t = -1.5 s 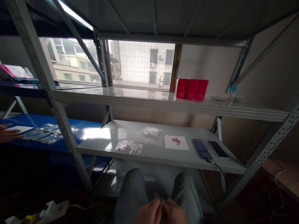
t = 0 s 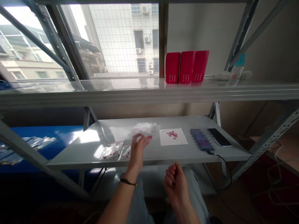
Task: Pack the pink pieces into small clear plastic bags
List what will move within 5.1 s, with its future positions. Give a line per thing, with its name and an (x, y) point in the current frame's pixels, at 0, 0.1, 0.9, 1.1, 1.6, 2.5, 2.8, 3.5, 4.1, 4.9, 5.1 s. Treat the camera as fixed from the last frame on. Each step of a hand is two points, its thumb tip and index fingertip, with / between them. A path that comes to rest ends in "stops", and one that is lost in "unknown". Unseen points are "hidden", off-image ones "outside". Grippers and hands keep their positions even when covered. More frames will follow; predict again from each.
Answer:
small clear plastic bag: (144, 135) (146, 126) hidden hidden hidden hidden hidden hidden hidden hidden hidden
small clear plastic bag: (125, 152) (126, 152) (129, 149) (134, 151) (144, 173) (155, 213) (157, 213) (156, 221) (155, 219) (152, 209) (144, 208)
left hand: (145, 136)/(145, 136) (144, 123)/(145, 126) (132, 155)/(130, 150) (135, 163)/(137, 154) (139, 175)/(140, 172) (158, 219)/(160, 222) (158, 219)/outside (153, 220)/outside outside (156, 215)/(163, 214) (153, 194)/(156, 192)
right hand: (174, 162)/(175, 168) (179, 147)/(180, 156) (171, 128)/(171, 131) (171, 127)/(172, 130) (153, 170)/(149, 167) (158, 216)/(159, 222) outside (157, 222)/outside outside (158, 211)/(160, 215) (151, 214)/(149, 206)

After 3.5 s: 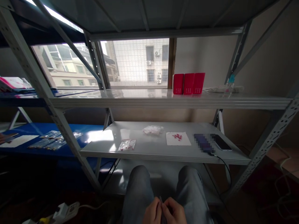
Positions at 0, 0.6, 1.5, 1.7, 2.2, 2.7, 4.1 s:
small clear plastic bag: (161, 202) (160, 203) (159, 187) (153, 186) (157, 182) (158, 181) hidden
left hand: (158, 203)/(163, 210) (155, 209)/(158, 214) (162, 191)/(167, 193) (160, 179)/(162, 178) (168, 182)/(163, 176) (166, 179)/(163, 178) (129, 145)/(126, 142)
right hand: (162, 202)/(164, 214) (164, 212)/(158, 215) (163, 194)/(164, 197) (158, 193)/(156, 188) (168, 184)/(162, 180) (168, 185)/(158, 187) (177, 135)/(177, 136)

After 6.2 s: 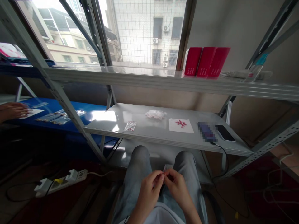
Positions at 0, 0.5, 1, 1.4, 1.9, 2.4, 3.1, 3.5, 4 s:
small clear plastic bag: (167, 170) (162, 171) (157, 175) (158, 176) (161, 175) (158, 166) (159, 170) (160, 172) (150, 160)
left hand: (164, 175)/(166, 177) (160, 173)/(162, 180) (153, 176)/(155, 183) (155, 177)/(157, 183) (158, 176)/(161, 183) (160, 166)/(164, 163) unknown
right hand: (161, 175)/(163, 183) (160, 176)/(161, 186) (160, 176)/(161, 182) (163, 180)/(158, 185) (164, 179)/(160, 184) (161, 171)/(160, 172) (165, 171)/(160, 166) (164, 171)/(161, 167) (168, 169)/(170, 172)

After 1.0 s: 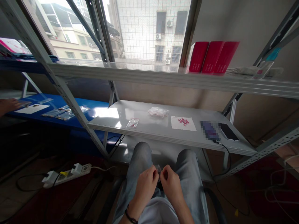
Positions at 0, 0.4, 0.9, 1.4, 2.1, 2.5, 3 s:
small clear plastic bag: (159, 170) (160, 171) (162, 171) (160, 162) (161, 166) (161, 168) (152, 156)
left hand: (155, 171)/(157, 178) (156, 172)/(158, 178) (160, 172)/(162, 179) (162, 162)/(165, 160) unknown
right hand: (162, 172)/(163, 177) (164, 176)/(159, 180) (165, 174)/(161, 180) (163, 167)/(162, 168) (166, 167)/(162, 163) (166, 167)/(163, 163) (170, 165)/(171, 168)

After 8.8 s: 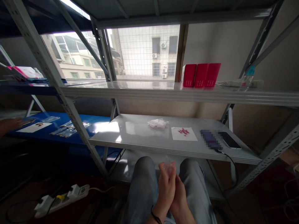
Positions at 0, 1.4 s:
small clear plastic bag: (170, 169) (138, 128)
left hand: (175, 162)/(171, 159) (140, 130)/(139, 128)
right hand: (172, 169)/(167, 167) (178, 128)/(179, 130)

